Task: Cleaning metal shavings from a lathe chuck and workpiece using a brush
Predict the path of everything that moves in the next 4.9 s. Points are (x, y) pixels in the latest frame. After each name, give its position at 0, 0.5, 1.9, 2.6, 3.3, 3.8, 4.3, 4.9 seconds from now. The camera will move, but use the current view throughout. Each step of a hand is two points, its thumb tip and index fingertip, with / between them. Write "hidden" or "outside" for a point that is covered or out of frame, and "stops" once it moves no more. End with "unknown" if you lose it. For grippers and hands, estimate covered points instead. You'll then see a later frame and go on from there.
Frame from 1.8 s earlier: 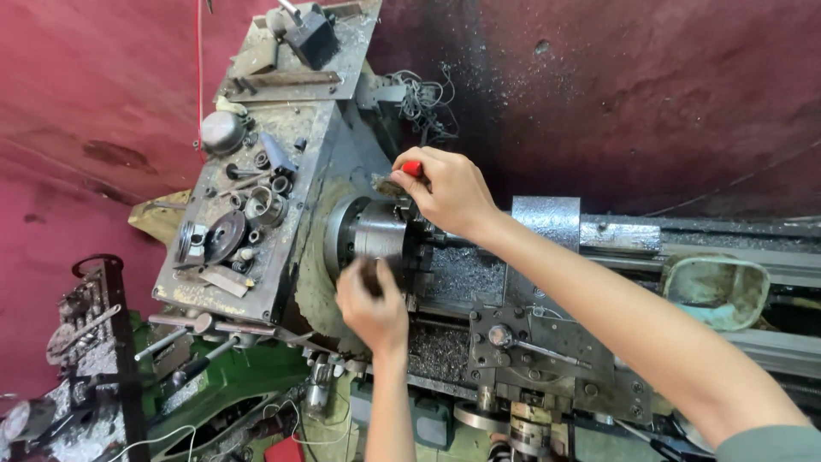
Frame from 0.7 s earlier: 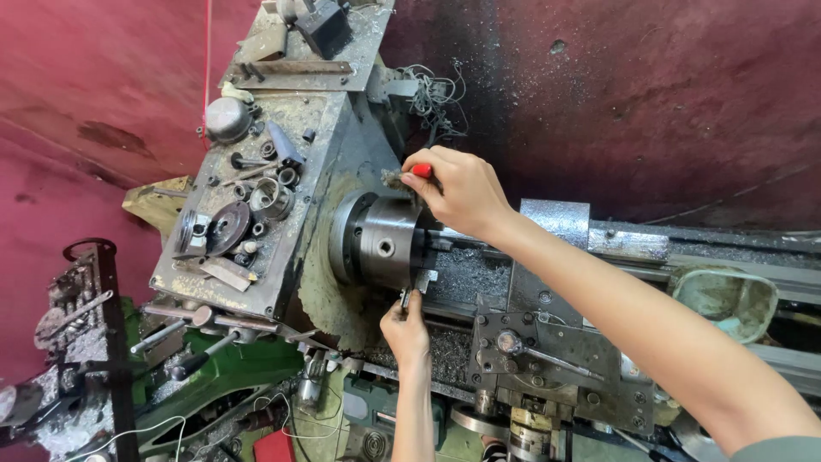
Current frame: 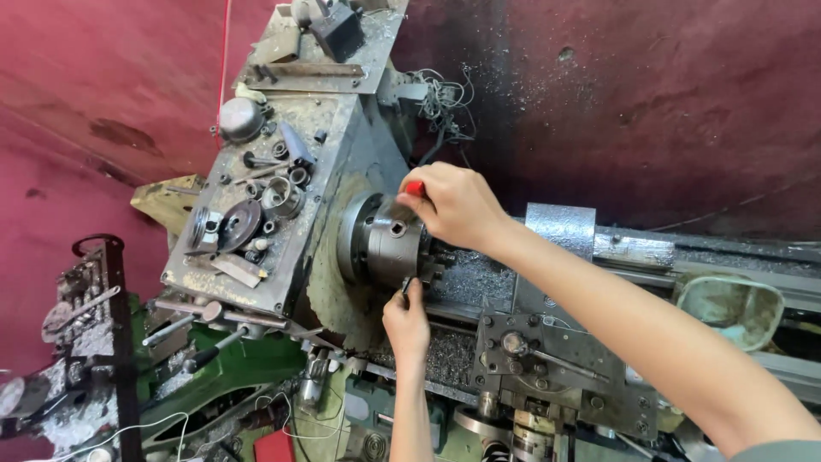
red-handled brush: (408, 200) (407, 214) (425, 237) (458, 183) (465, 213) (460, 223) (463, 237) (405, 229)
right hand: (398, 196)/(411, 195) (403, 206)/(408, 205) (420, 238)/(421, 232) (457, 176)/(461, 174) (464, 206)/(468, 210) (458, 219)/(462, 225) (459, 226)/(467, 234) (399, 227)/(405, 226)

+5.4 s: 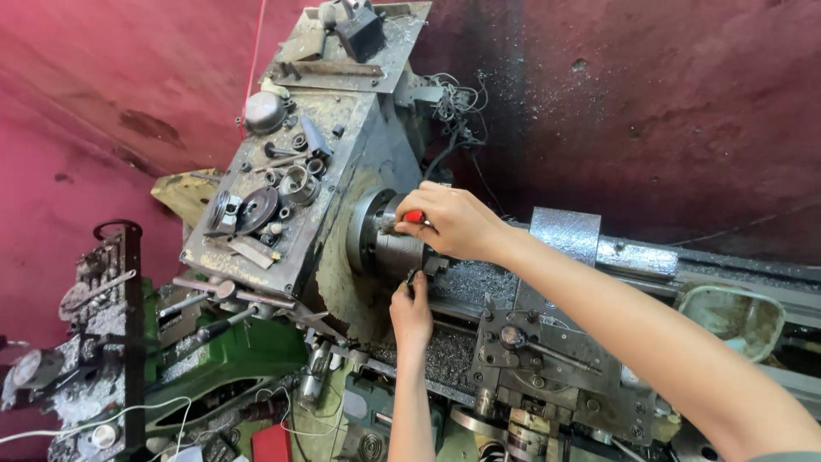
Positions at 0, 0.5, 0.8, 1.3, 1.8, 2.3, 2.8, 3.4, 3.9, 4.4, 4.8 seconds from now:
red-handled brush: (399, 222) (392, 209) (384, 219) (378, 262) (382, 256) (390, 228) (400, 277) (419, 254) (421, 194) (454, 190) (405, 230)
round metal lathe chuck: (404, 241) (403, 239) (403, 241) (410, 224) (411, 226) (408, 243) stops
right hand: (399, 225)/(407, 222) (387, 212)/(403, 206) (380, 227)/(397, 222) (367, 278)/(384, 263) (381, 256)/(387, 248) (383, 236)/(394, 227) (408, 289)/(412, 288) (409, 258)/(417, 254) (419, 196)/(428, 192) (453, 188)/(456, 186) (399, 235)/(411, 231)

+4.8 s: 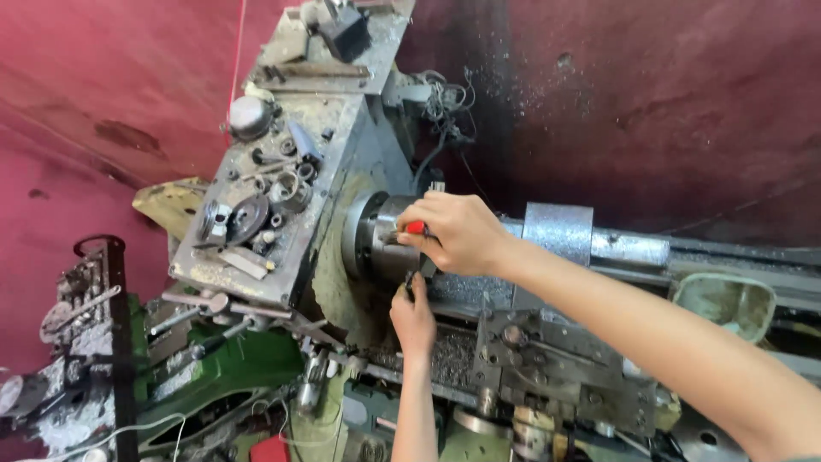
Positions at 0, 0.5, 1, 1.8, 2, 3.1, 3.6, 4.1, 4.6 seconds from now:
red-handled brush: (403, 232) (388, 214) (382, 204) (372, 211) (360, 244) (361, 228) (362, 288) (380, 211) (367, 237)
left hand: (416, 273)/(416, 282) (408, 275)/(425, 290) (412, 278)/(431, 300) stops
right hand: (397, 238)/(409, 233) (376, 220)/(393, 215) (374, 210)/(382, 204) (365, 216)/(373, 208) (360, 250)/(365, 240) (356, 228)/(356, 221) (353, 301)/(363, 288) (379, 222)/(384, 213) (359, 251)/(366, 242)

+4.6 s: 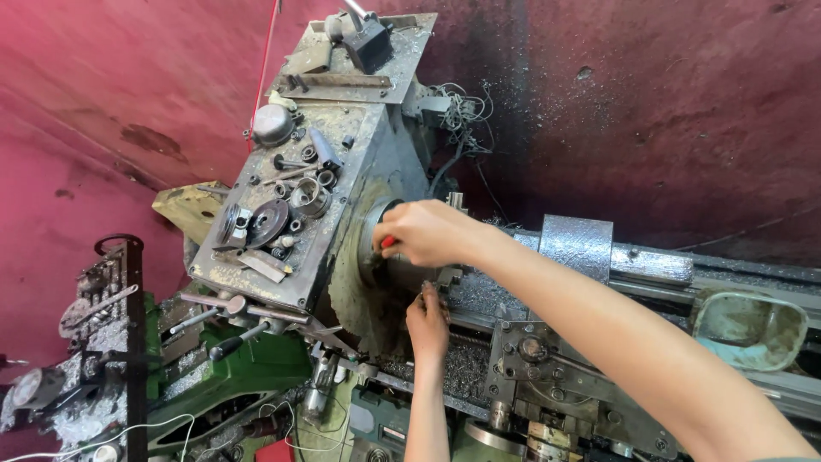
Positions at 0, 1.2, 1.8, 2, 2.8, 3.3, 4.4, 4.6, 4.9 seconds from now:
red-handled brush: (386, 245) (405, 209) (450, 184) (443, 201) (409, 223) (422, 195) (463, 205) (475, 191) (473, 249)
right hand: (378, 258)/(384, 250) (399, 216)/(414, 208) (444, 187)/(455, 185) (438, 202)/(449, 202) (401, 213)/(413, 219) (417, 193)/(429, 195) (465, 207)/(467, 205) (476, 196)/(478, 192) (473, 246)/(476, 252)

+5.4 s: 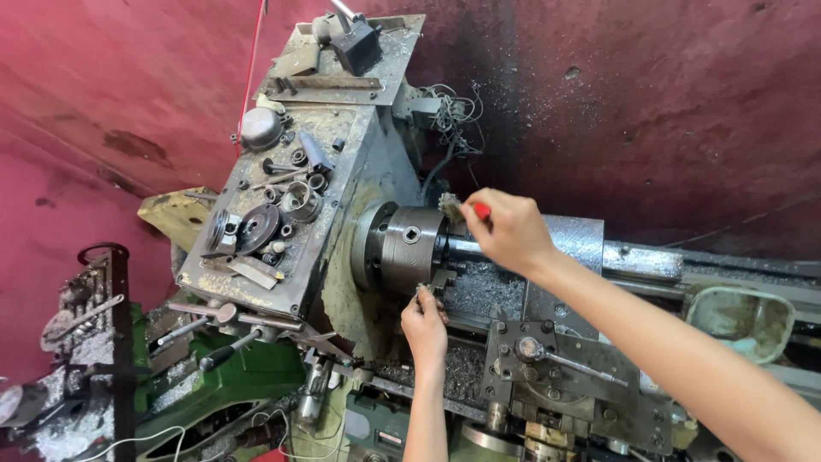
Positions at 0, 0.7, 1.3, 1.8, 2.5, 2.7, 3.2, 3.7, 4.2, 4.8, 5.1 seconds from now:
red-handled brush: (463, 208) (464, 191) (485, 191) (478, 217) (476, 217) (467, 195) (481, 228) (472, 207) (462, 182) (463, 205) (467, 245)
right hand: (462, 207)/(465, 212) (463, 182)/(469, 189) (489, 183)/(490, 187) (473, 209)/(476, 211) (473, 207)/(477, 211) (465, 192)/(468, 191) (477, 210)/(491, 223) (472, 198)/(474, 206) (464, 183)/(463, 184) (460, 204)/(465, 208) (470, 228)/(469, 243)

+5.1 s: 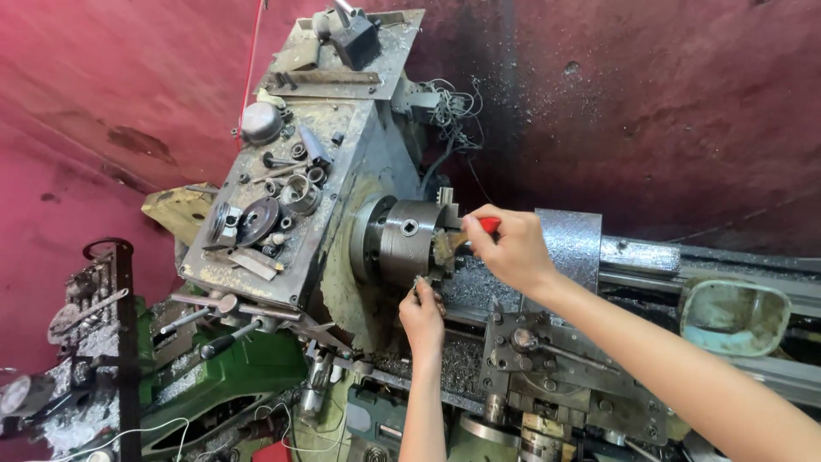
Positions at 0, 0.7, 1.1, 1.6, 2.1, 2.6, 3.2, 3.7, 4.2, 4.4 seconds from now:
red-handled brush: (463, 236) (473, 226) (474, 224) (459, 225) (451, 220) (449, 203) (447, 207) (449, 208) (446, 202) (424, 229)
right hand: (466, 220)/(465, 234) (480, 210)/(472, 216) (482, 210)/(473, 215) (460, 223)/(454, 221) (450, 223)/(449, 219) (447, 211)/(448, 206) (448, 211)/(450, 205) (446, 214)/(450, 208) (448, 205)/(448, 200) (423, 234)/(423, 230)

